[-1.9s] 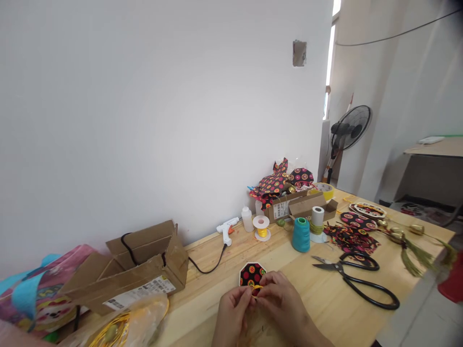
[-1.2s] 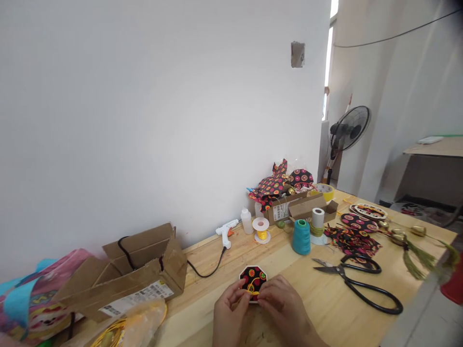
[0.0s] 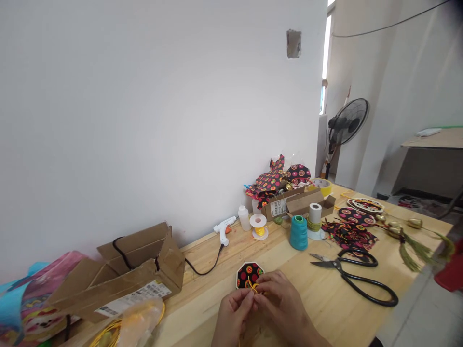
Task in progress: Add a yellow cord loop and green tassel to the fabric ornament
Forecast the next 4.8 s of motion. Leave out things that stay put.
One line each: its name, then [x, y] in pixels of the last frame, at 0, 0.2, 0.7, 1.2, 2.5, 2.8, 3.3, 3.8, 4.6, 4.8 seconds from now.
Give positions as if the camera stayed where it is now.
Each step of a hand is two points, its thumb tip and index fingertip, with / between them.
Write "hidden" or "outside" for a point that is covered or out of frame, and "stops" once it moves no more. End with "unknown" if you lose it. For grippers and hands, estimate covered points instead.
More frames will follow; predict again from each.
yellow knotted cord: [253, 287] [255, 286] [257, 288] [259, 289] [260, 292] [247, 286] [247, 287] [252, 286] [249, 277] [249, 277]
left hand: [258, 290]/[259, 301] [259, 291]/[260, 299] [254, 287]/[253, 294] [254, 290]/[258, 298] [259, 295]/[261, 299] [252, 288]/[255, 289] [248, 288]/[250, 287] [255, 292]/[256, 279] [252, 281]/[255, 271] [251, 281]/[254, 274]
right hand: [256, 293]/[253, 294] [260, 291]/[253, 292] [262, 289]/[260, 295] [264, 280]/[263, 287] [260, 273]/[262, 279] [242, 271]/[244, 273] [248, 267]/[247, 269] [249, 264]/[250, 269] [250, 257]/[251, 262] [249, 259]/[250, 263]

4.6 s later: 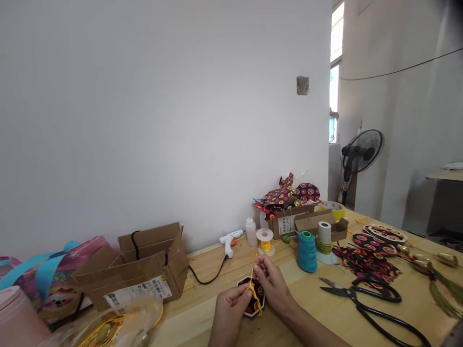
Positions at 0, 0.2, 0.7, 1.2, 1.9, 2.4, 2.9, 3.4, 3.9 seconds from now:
yellow knotted cord: [252, 286] [251, 286] [250, 295] [242, 294] stops
left hand: [255, 289]/[259, 282] [253, 288]/[257, 285] [250, 288]/[254, 289] [241, 290]/[246, 290] [246, 293]/[249, 295] [247, 294]/[250, 301] [249, 295]/[254, 305] [245, 292]/[243, 313] [238, 287]/[242, 298]
right hand: [255, 264]/[255, 271] [253, 267]/[254, 273] [254, 267]/[249, 260] [241, 284]/[241, 289] [246, 282]/[246, 291] [247, 283]/[249, 294] [246, 283]/[244, 300] [246, 299]/[239, 298] [253, 261]/[248, 264]

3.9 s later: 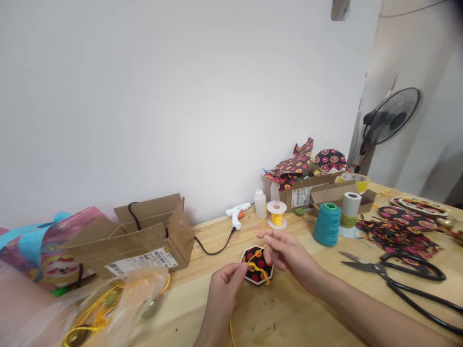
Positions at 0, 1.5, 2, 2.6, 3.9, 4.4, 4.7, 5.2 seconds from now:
right hand: [265, 234]/[258, 237] [239, 344]/[239, 346] [241, 302]/[242, 304] [254, 255]/[254, 263] [247, 274]/[244, 276] [251, 274]/[246, 272] [264, 235]/[259, 238] [253, 264]/[249, 271]

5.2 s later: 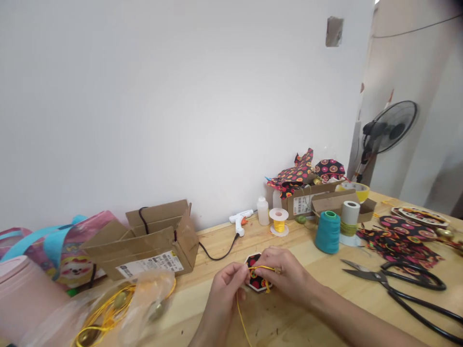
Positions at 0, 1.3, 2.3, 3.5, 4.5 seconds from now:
left hand: [246, 265]/[248, 276] [245, 260]/[250, 254] [260, 274]/[262, 264] [254, 269]/[256, 270] [250, 268]/[255, 272]
right hand: [256, 269]/[252, 276] [251, 261]/[253, 276] [253, 272]/[250, 287] [258, 269]/[253, 273] [254, 268]/[252, 281]

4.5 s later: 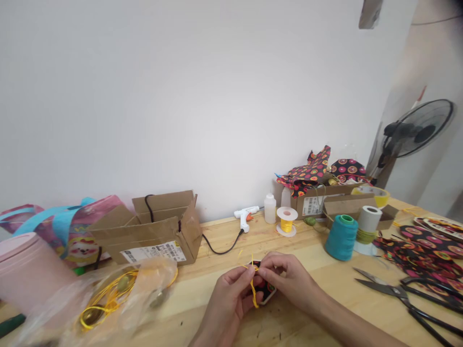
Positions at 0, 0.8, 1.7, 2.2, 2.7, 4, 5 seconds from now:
yellow knotted cord: [253, 275] [256, 275] [257, 263] [262, 269] [263, 272] [260, 266] [266, 268]
left hand: [255, 267]/[260, 272] [262, 268]/[265, 289] [265, 274]/[270, 271] [264, 274]/[272, 271] [265, 277]/[272, 271] [253, 268]/[256, 262] [263, 273]/[263, 270]
right hand: [259, 268]/[256, 281] [262, 270]/[257, 274] [265, 273]/[258, 277] [262, 271]/[258, 275] [265, 267]/[264, 276] [266, 249]/[263, 242] [264, 258]/[269, 274]

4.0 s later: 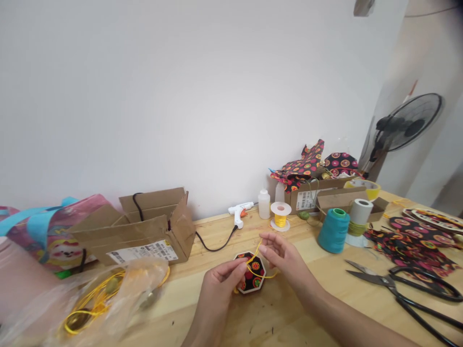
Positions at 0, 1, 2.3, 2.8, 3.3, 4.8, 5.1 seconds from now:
left hand: [245, 265]/[248, 258] [255, 269]/[255, 267] [249, 264]/[255, 266] [252, 268]/[253, 266] stops
right hand: [258, 246]/[256, 239] [255, 255]/[261, 270] [253, 264]/[255, 269] [253, 261]/[253, 271] [251, 264]/[253, 271] [261, 243]/[261, 253] [263, 241]/[259, 239]

